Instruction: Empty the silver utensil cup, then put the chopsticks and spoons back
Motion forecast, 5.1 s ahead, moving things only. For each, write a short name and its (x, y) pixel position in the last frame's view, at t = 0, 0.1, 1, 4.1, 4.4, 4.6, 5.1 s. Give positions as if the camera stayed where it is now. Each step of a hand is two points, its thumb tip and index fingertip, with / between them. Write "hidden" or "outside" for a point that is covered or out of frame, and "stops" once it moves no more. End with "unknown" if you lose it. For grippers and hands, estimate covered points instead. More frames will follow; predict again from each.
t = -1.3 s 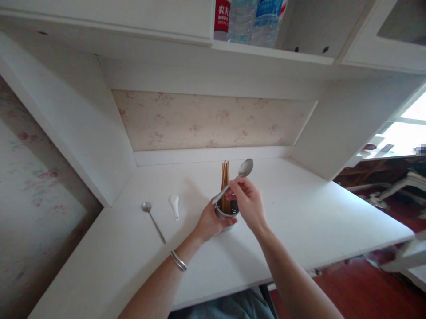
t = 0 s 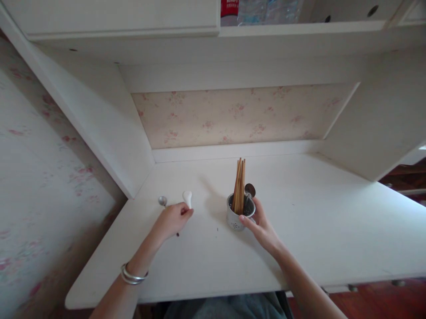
round long-handled metal spoon: (166, 207) (169, 214) (206, 183) (226, 188) stops
white ceramic soup spoon: (188, 199) (188, 199) (188, 199) (175, 191) (230, 179) (242, 193) (235, 206)
left hand: (193, 209)/(190, 216) (177, 211)/(173, 218) (201, 172)/(198, 183) (246, 226)/(240, 204) (247, 223)/(240, 199) (250, 225)/(239, 196) (250, 225)/(240, 199)
right hand: (242, 216)/(246, 197) (242, 216)/(246, 197) (243, 217)/(247, 195) (183, 196)/(185, 196) (230, 177)/(229, 189) (244, 189)/(241, 196) (243, 203)/(248, 202)

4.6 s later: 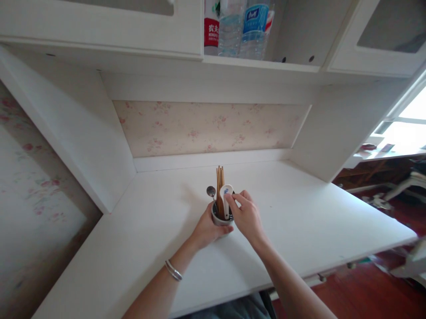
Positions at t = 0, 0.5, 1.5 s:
silver utensil cup: (222, 218) (223, 218) (267, 190)
oval metal spoon: (231, 199) (231, 199) (274, 175)
round long-handled metal spoon: (212, 195) (212, 195) (261, 170)
white ceramic soup spoon: (226, 198) (221, 212) (265, 181)
bunch of wooden chopsticks: (220, 189) (220, 189) (269, 167)
left hand: (234, 229)/(223, 202) (234, 229)/(224, 205) (226, 225)/(223, 215)
right hand: (228, 195)/(225, 202) (227, 209)/(232, 207) (262, 187)/(273, 180)

